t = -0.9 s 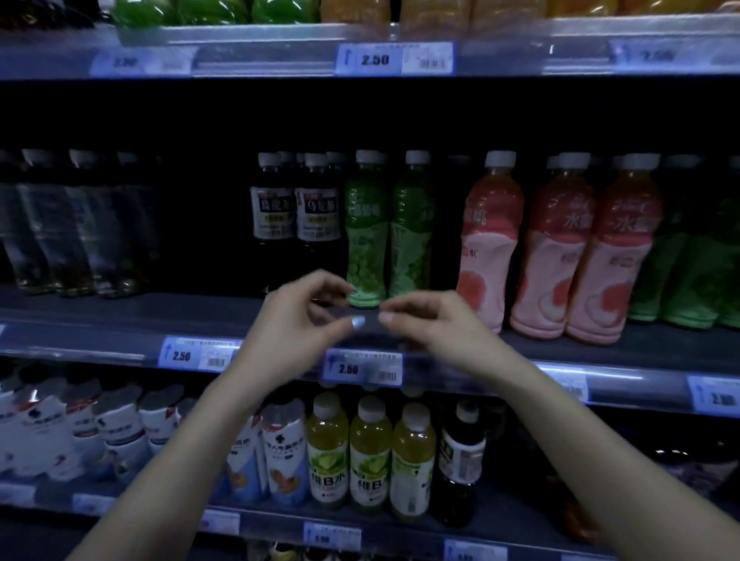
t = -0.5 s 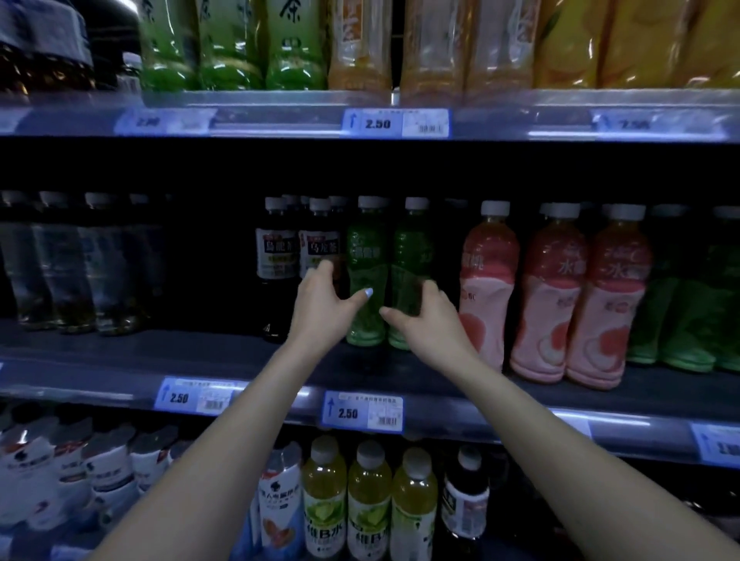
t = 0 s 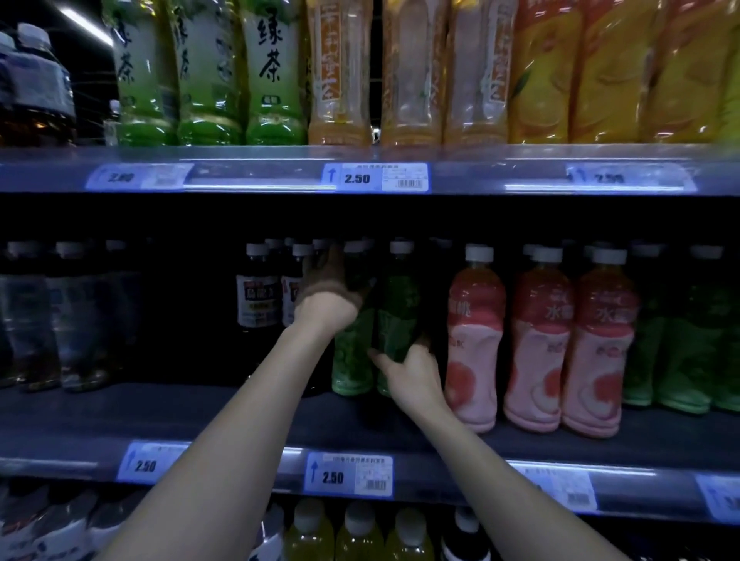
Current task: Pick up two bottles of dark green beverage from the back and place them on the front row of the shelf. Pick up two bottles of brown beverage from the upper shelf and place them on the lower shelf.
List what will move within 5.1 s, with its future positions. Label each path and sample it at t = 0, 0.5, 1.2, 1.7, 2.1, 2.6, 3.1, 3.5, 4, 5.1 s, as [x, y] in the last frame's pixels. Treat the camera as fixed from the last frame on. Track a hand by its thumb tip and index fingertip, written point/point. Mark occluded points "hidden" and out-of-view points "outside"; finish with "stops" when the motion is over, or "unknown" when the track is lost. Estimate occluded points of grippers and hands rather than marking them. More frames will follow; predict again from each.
green grape drink bottle: [354, 320] [354, 320] [408, 344] [685, 359] outside outside outside outside outside outside
green grape drink bottle: [398, 318] [401, 318] [475, 340] outside outside outside outside outside outside hidden
left hand: [370, 281]/[339, 244] [375, 287]/[345, 237] [429, 300]/[410, 216] [707, 314]/[676, 231] outside/[738, 283] outside outside/[695, 319] outside/[700, 320] outside/[727, 320] [404, 368]/[405, 343]
right hand: [369, 350]/[386, 357] [382, 349]/[397, 345] [452, 390]/[463, 342] [718, 420]/[714, 368] outside outside outside outside outside [532, 367]/[549, 336]

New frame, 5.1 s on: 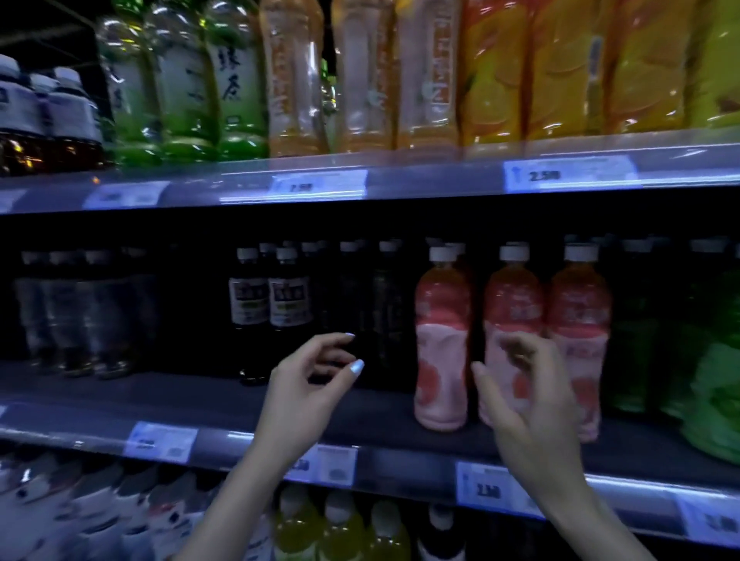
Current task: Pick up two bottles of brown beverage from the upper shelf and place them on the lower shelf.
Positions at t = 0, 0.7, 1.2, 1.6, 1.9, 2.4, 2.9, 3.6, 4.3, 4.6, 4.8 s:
brown oolong tea bottle: [250, 315] [245, 315] [223, 322] [167, 346] [186, 478] outside outside outside stops
brown oolong tea bottle: [290, 316] [287, 317] [275, 320] [266, 337] [287, 464] outside outside outside outside stops
left hand: [359, 366]/[359, 342] [254, 327]/[245, 296] [248, 334]/[232, 308] [203, 369]/[183, 316] [219, 508]/[203, 423] outside outside outside outside outside outside
right hand: [481, 368]/[496, 336] [259, 331]/[300, 305] [252, 338]/[293, 314] [233, 370]/[281, 319] [253, 514]/[309, 427] outside outside outside outside outside outside

